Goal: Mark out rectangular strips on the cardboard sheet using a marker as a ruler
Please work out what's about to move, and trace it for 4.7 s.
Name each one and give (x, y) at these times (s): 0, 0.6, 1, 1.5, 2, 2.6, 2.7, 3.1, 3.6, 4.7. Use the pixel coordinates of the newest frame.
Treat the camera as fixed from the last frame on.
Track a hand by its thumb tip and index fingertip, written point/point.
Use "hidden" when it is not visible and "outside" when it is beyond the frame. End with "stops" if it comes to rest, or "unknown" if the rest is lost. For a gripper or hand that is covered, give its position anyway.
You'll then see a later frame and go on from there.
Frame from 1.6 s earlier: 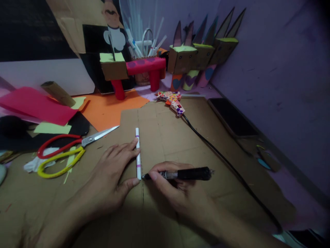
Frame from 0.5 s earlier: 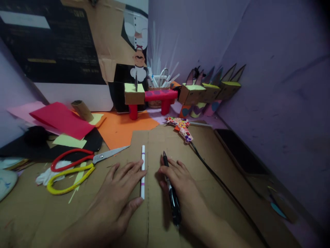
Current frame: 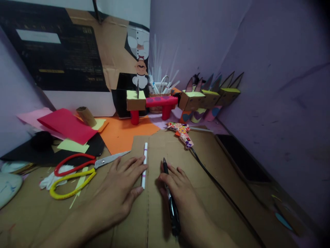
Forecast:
white marker with purple bands: (145, 166) (149, 156) (144, 166) (143, 162) (143, 157) stops
black pen: (171, 196) (168, 200) (157, 219) (163, 180) (160, 184) stops
left hand: (140, 185)/(149, 168) (147, 175)/(151, 157) (143, 188)/(146, 165) (140, 178)/(146, 161) (141, 177)/(145, 156) (140, 175)/(147, 155) (140, 175)/(147, 155) (139, 174)/(146, 155) stops
right hand: (164, 186)/(156, 183) (160, 184)/(155, 181) (152, 217)/(148, 199) (155, 175)/(151, 169) (155, 174)/(146, 172) stops

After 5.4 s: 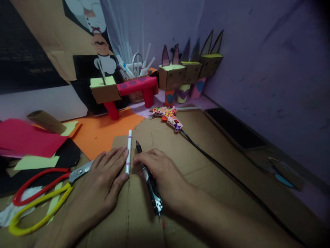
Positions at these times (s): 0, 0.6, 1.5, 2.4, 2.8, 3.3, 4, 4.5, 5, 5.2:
white marker with purple bands: (129, 152) (129, 152) (129, 152) (129, 152) (129, 152) (129, 152) (129, 153) (126, 154) (115, 153) (120, 155)
black pen: (149, 179) (152, 175) (152, 125) (149, 127) (150, 127) (150, 137) (153, 157) (170, 145) (170, 151) (171, 151)
left hand: (125, 174)/(131, 151) (125, 175)/(131, 151) (126, 173)/(131, 152) (125, 173)/(131, 152) (126, 173)/(131, 152) (126, 172)/(131, 152) (126, 173)/(132, 152) (119, 172)/(127, 150) (121, 166)/(119, 158) (111, 167)/(117, 157)
right hand: (142, 171)/(131, 170) (141, 165)/(132, 161) (137, 126)/(135, 131) (135, 127)/(133, 131) (135, 129)/(134, 135) (136, 140)/(133, 144) (135, 161)/(130, 162) (148, 144)/(144, 141) (154, 141)/(149, 136) (153, 140)/(151, 137)

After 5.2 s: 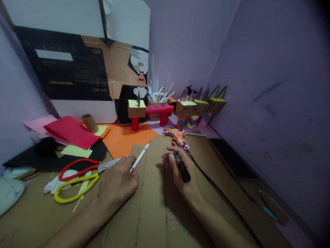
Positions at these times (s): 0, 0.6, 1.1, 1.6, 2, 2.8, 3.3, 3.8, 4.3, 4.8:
white marker with purple bands: (139, 159) (151, 170) (166, 153) (159, 158) (148, 167) (145, 165) (144, 166) (143, 168) stops
black pen: (180, 164) (176, 173) (186, 158) (179, 160) (178, 169) (181, 165) (183, 165) (180, 166) stops
left hand: (131, 167)/(135, 160) (132, 171)/(141, 175) (124, 170)/(124, 166) (126, 173)/(128, 167) (135, 168)/(136, 163) (129, 169)/(132, 160) (128, 168)/(129, 164) (124, 168)/(124, 172) (124, 168)/(123, 171) (127, 168)/(126, 169)
right hand: (169, 153)/(166, 150) (160, 173)/(161, 170) (171, 156)/(177, 153) (166, 160)/(171, 155) (158, 169)/(169, 162) (161, 164)/(171, 158) (163, 163)/(173, 156) (159, 166)/(169, 159) (157, 169)/(167, 162) (157, 173)/(169, 163)

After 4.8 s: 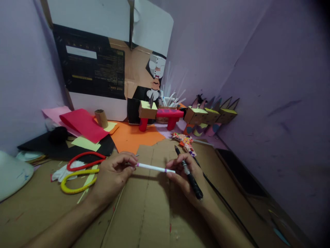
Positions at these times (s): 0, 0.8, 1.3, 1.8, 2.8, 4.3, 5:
white marker with purple bands: (152, 168) (150, 173) (144, 160) (149, 220) outside outside outside
black pen: (188, 172) (188, 176) outside outside outside outside outside
left hand: (136, 166)/(135, 166) (141, 172)/(143, 175) (134, 164)/(135, 162) (133, 217)/(137, 220) (136, 247)/outside (137, 245)/outside (136, 243)/outside
right hand: (166, 174)/(178, 166) (167, 171)/(176, 164) outside outside outside outside outside

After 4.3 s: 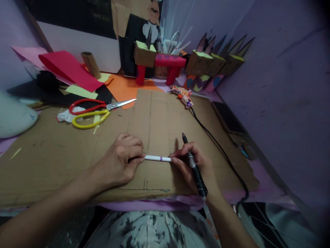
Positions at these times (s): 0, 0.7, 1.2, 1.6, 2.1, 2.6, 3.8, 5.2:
white marker with purple bands: (152, 158) (152, 158) (153, 157) (154, 157) (155, 156) (152, 158) (152, 158) (126, 156)
black pen: (194, 166) (195, 166) (195, 164) (208, 173) (230, 175) (186, 180) (177, 185) (194, 174)
right hand: (173, 157)/(182, 157) (174, 158)/(183, 154) (175, 156)/(184, 154) (192, 158)/(199, 157) (203, 156)/(198, 148) (164, 167)/(164, 171) (158, 172)/(156, 176) (172, 157)/(170, 154)

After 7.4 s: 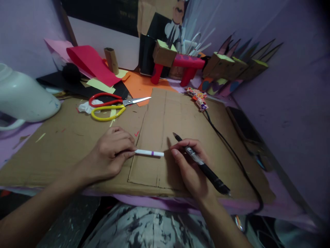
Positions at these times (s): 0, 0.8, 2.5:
white marker with purple bands: (143, 152) (166, 155) (162, 154)
black pen: (199, 163) (213, 167) (214, 167)
left hand: (133, 149)/(135, 154) (156, 151)/(157, 157) (151, 148)/(158, 154)
right hand: (174, 150)/(178, 147) (188, 158)/(192, 154) (198, 157)/(200, 149)

